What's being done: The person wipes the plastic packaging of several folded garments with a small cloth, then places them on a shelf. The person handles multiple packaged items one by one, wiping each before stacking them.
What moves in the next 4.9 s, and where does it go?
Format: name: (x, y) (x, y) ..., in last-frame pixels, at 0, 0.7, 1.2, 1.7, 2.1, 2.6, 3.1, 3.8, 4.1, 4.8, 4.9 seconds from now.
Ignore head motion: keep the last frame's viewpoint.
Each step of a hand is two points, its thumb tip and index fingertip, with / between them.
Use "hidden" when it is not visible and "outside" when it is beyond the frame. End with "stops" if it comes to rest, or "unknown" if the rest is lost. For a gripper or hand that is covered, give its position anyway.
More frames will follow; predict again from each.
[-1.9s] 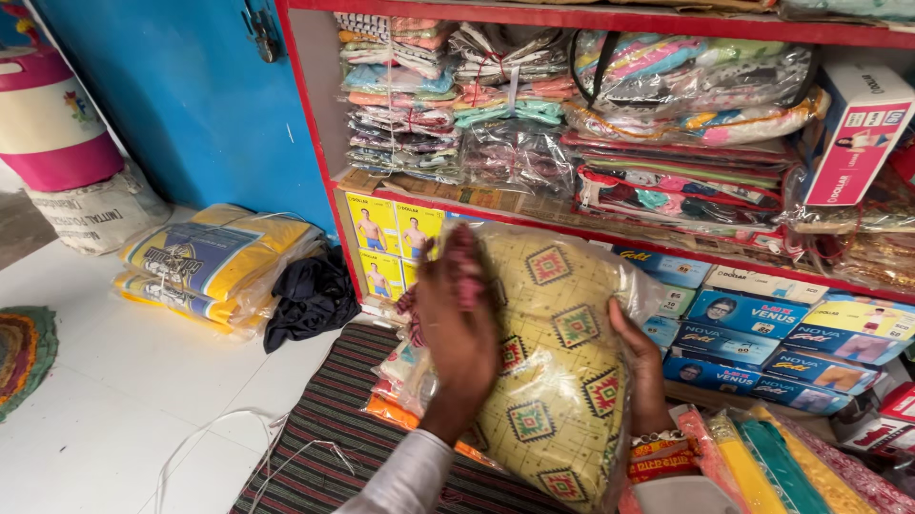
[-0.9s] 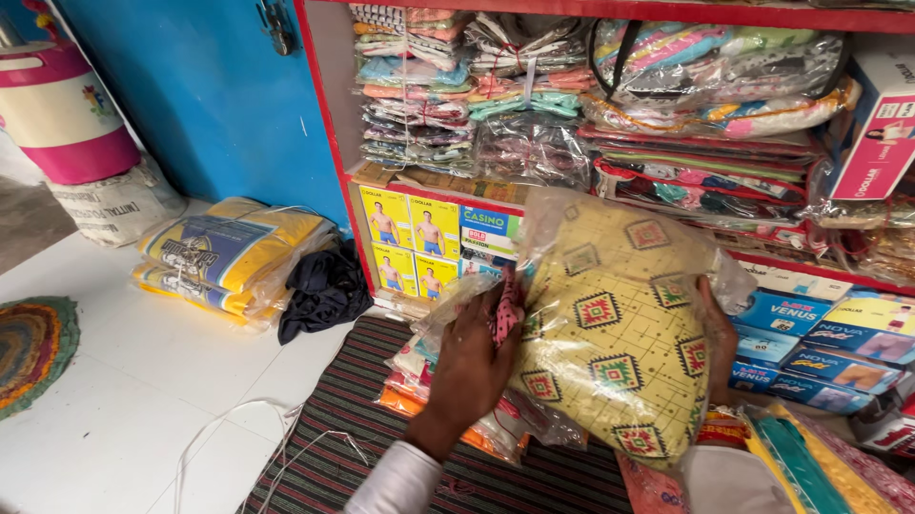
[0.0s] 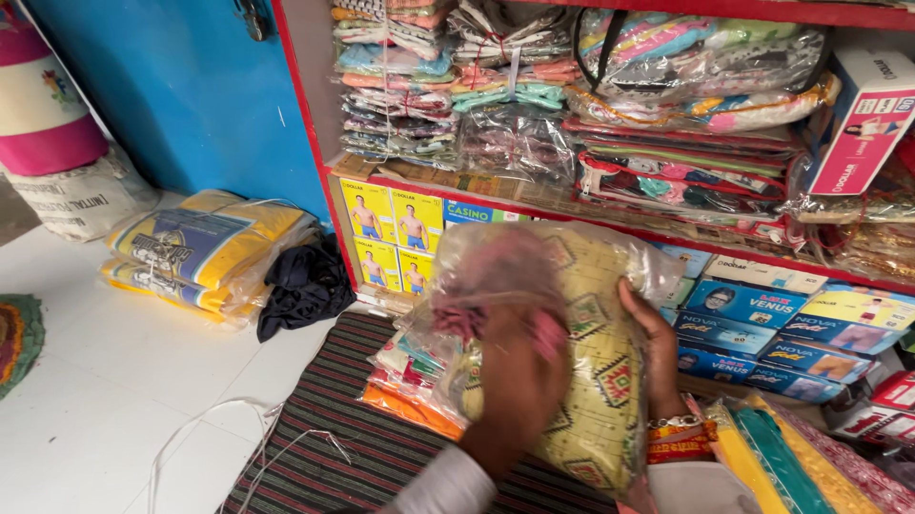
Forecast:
pink patterned wiping cloth: (500, 293) (551, 333) (482, 315) (489, 311) (513, 322) (445, 351) (429, 342) (545, 348) (516, 333) (558, 365) (549, 373)
beige floral and yellow garment packet: (572, 350) (557, 302) (595, 318) (558, 298) (556, 309) (560, 328) (539, 308) (595, 324) (564, 314) (593, 333) (592, 334)
left hand: (548, 314)/(534, 289) (620, 438)/(635, 348) (503, 320)/(477, 281) (557, 347)/(524, 277) (564, 354)/(535, 293) (448, 320)/(449, 315) (471, 298)/(482, 295) (548, 402)/(581, 379) (525, 382)/(552, 361) (560, 440)/(586, 362) (552, 434)/(580, 379)
right hand: (630, 281)/(598, 287) (648, 278)/(608, 276) (678, 281)/(654, 263) (633, 276)/(607, 263) (618, 276)/(584, 260) (661, 298)/(644, 287) (631, 289)/(598, 280) (635, 298)/(597, 280) (658, 289)/(586, 280) (637, 294)/(619, 293) (644, 290)/(625, 287)

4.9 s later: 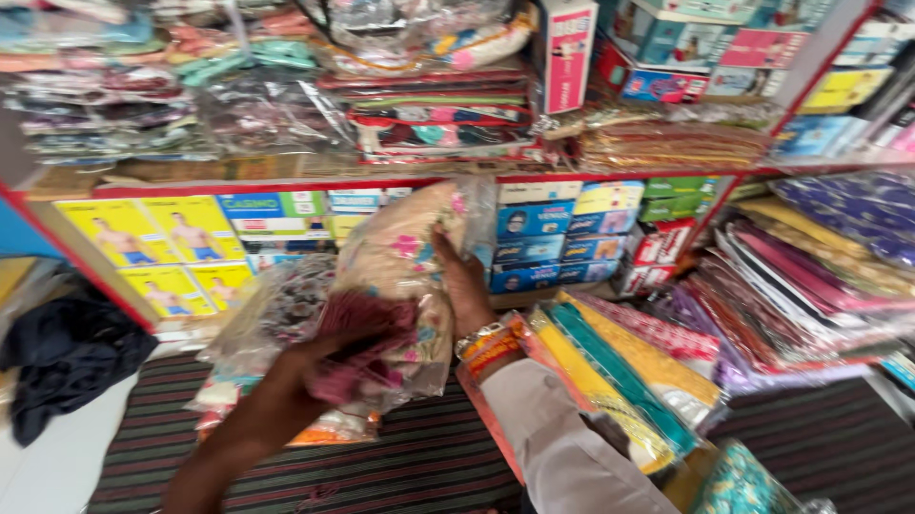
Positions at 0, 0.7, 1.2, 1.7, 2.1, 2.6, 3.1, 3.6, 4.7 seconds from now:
pink patterned wiping cloth: (360, 340) (386, 326) (323, 280) (347, 301) (415, 310) (417, 306) (344, 304) (350, 303) (211, 291)
beige floral and yellow garment packet: (407, 286) (391, 280) (379, 301) (427, 315) (413, 367) (422, 352) (419, 348) (419, 340) (379, 344)
left hand: (377, 397)/(392, 333) (447, 365)/(412, 292) (310, 277)/(274, 249) (288, 256)/(317, 252) (369, 285)/(333, 262) (443, 300)/(373, 259) (324, 287)/(302, 255) (327, 283)/(312, 253) (158, 300)/(192, 259)
right hand: (437, 230)/(427, 232) (435, 227)/(409, 227) (419, 242)/(403, 234) (458, 256)/(438, 261) (463, 284)/(436, 279) (460, 282)/(437, 269) (442, 285)/(424, 279) (442, 280)/(421, 279) (410, 273)/(395, 271)

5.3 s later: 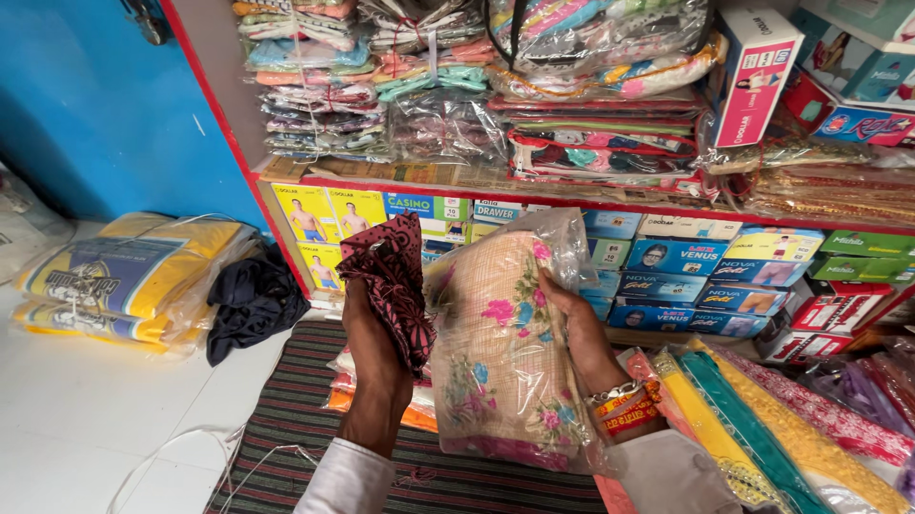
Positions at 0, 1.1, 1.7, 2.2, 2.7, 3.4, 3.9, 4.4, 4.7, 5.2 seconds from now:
pink patterned wiping cloth: (389, 283) (401, 276) (460, 305) (451, 305) (330, 265) (414, 286) (396, 278) (474, 282) (431, 267) (437, 256)
beige floral and yellow garment packet: (508, 343) (508, 356) (504, 382) (495, 389) (482, 372) (495, 375) (508, 346) (512, 337) (514, 335) (501, 322)
left hand: (356, 279)/(381, 253) (374, 259)/(395, 243) (467, 282)/(452, 258) (455, 265)/(451, 280) (285, 248)/(313, 244) (409, 256)/(416, 272) (381, 268)/(369, 244) (508, 329)/(505, 274) (442, 280)/(423, 250) (422, 263)/(450, 240)
right hand: (552, 281)/(539, 270) (534, 296)/(522, 290) (496, 314)/(484, 310) (495, 320)/(501, 350) (527, 301)/(510, 287) (528, 304)/(513, 288) (580, 282)/(561, 262) (575, 264)/(541, 262) (567, 272)/(546, 261) (552, 270)/(526, 260)

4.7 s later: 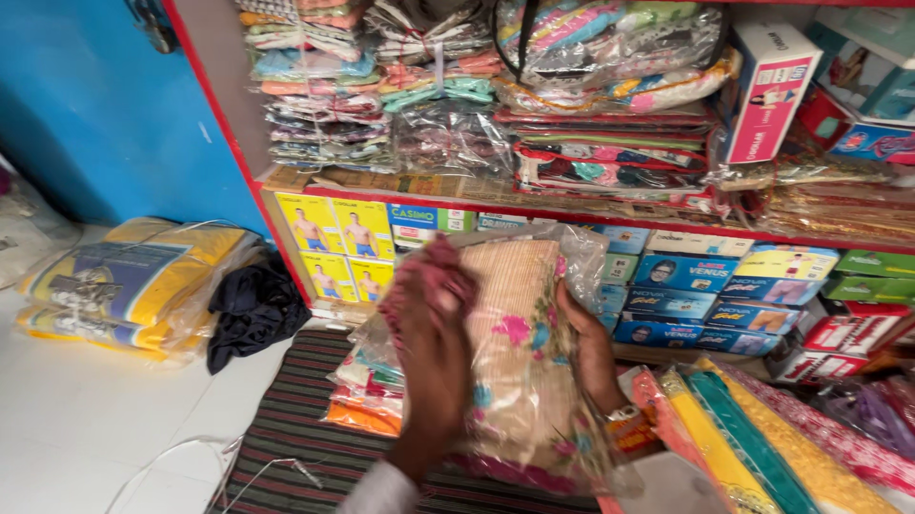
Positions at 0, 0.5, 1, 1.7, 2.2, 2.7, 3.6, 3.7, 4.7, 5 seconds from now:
pink patterned wiping cloth: (432, 286) (439, 274) (522, 337) (426, 293) (440, 300) (425, 284) (360, 323) (350, 346) (368, 362) (265, 355)
beige floral and yellow garment packet: (515, 354) (510, 339) (523, 323) (500, 330) (513, 330) (506, 325) (489, 300) (487, 299) (516, 264) (498, 283)
left hand: (443, 299)/(424, 267) (424, 281)/(452, 258) (540, 363)/(500, 308) (440, 306)/(434, 305) (440, 312)/(413, 291) (434, 299)/(433, 296) (355, 326)/(370, 314) (339, 338)/(359, 327) (312, 322)/(343, 309) (256, 319)/(279, 320)
right hand: (568, 291)/(547, 279) (554, 289)/(527, 278) (575, 275)/(547, 274) (561, 291)/(544, 279) (574, 288)/(559, 277) (585, 291)/(571, 274) (564, 271)/(544, 260) (563, 269)/(545, 258) (604, 249)/(581, 222) (574, 246)/(567, 233)

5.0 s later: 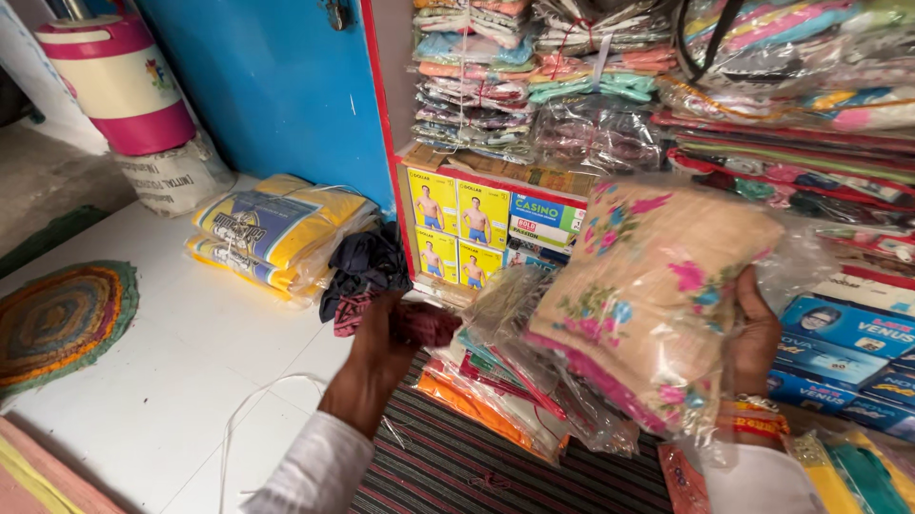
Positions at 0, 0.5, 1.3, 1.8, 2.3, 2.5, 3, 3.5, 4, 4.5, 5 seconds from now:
pink patterned wiping cloth: (400, 320) hidden hidden hidden hidden hidden (412, 339) (412, 339) (412, 339) (412, 339) hidden
beige floral and yellow garment packet: (658, 297) (600, 305) outside (559, 455) (440, 385) (384, 385) (360, 405) (372, 374) stops
dark floral garment packet: (550, 350) (550, 350) (550, 350) (550, 350) (550, 350) (550, 350) (550, 350) (550, 350) (583, 331) (520, 327) (400, 368)
left hand: (399, 284)/(418, 290) (461, 265)/(456, 264) (464, 284)/(444, 252) (478, 294)/(446, 254) (390, 299)/(347, 264) (364, 301)/(319, 292) (333, 362)/(265, 356) (544, 350)/(485, 337) (568, 344)/(541, 364) (483, 350)/(469, 352) (345, 355)/(322, 377)
right hand: (751, 273)/(741, 256) (677, 274)/(670, 265) (636, 297)/(611, 280) (632, 273)/(634, 259) (557, 301)/(570, 263) (537, 302)/(530, 293) (554, 283)/(533, 293) (631, 271)/(607, 269) (658, 290)/(652, 287) (643, 292)/(632, 287) (637, 292)/(626, 288)

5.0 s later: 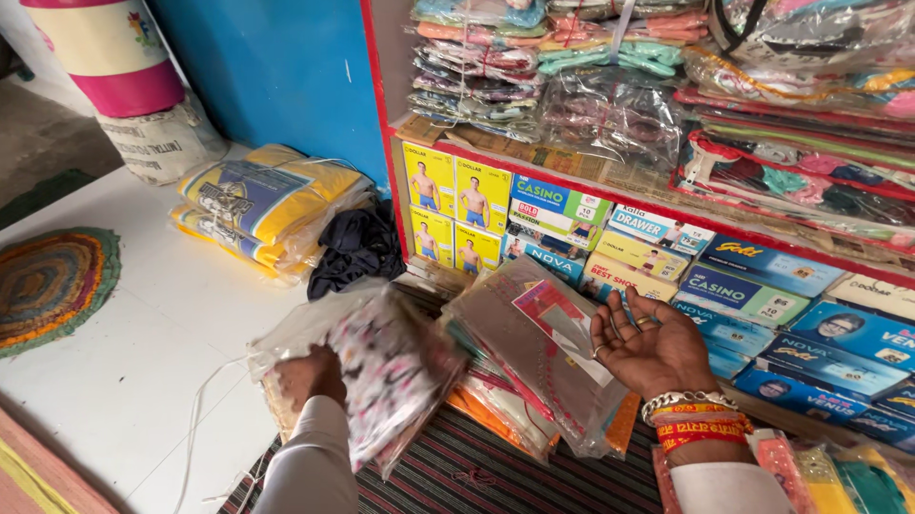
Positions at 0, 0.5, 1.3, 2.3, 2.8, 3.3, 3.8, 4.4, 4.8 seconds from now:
pink patterned wiping cloth: hidden hidden hidden hidden (447, 284) (498, 318) (510, 318) (462, 332) (457, 473)
dark floral garment packet: (375, 364) (357, 382) stops
mauve garment packet with photo label: (540, 343) (540, 343) (540, 343) (543, 333) (544, 343) (536, 341) (519, 342) (459, 311) (458, 311)
stack of teal, magenta and cream garment packets: (503, 388) (503, 388) (503, 388) (503, 388) (503, 388) (503, 388) (589, 376) (557, 370) (552, 363)
left hand: (319, 346)/(293, 368) (514, 343)/(480, 351) (432, 309)/(425, 306) (424, 334)/(418, 341) (438, 252)/(436, 263) (569, 355)/(553, 301) (539, 342)/(518, 291) (470, 339)/(454, 328) (460, 443)/(453, 446)
right hand: (639, 297)/(627, 292) (601, 302)/(590, 296) (523, 314)/(515, 315) (507, 374)/(501, 335) (533, 356)/(528, 338) (648, 373)/(642, 386) (620, 403)/(615, 411) (545, 470)/(550, 463) (549, 429)/(547, 438)

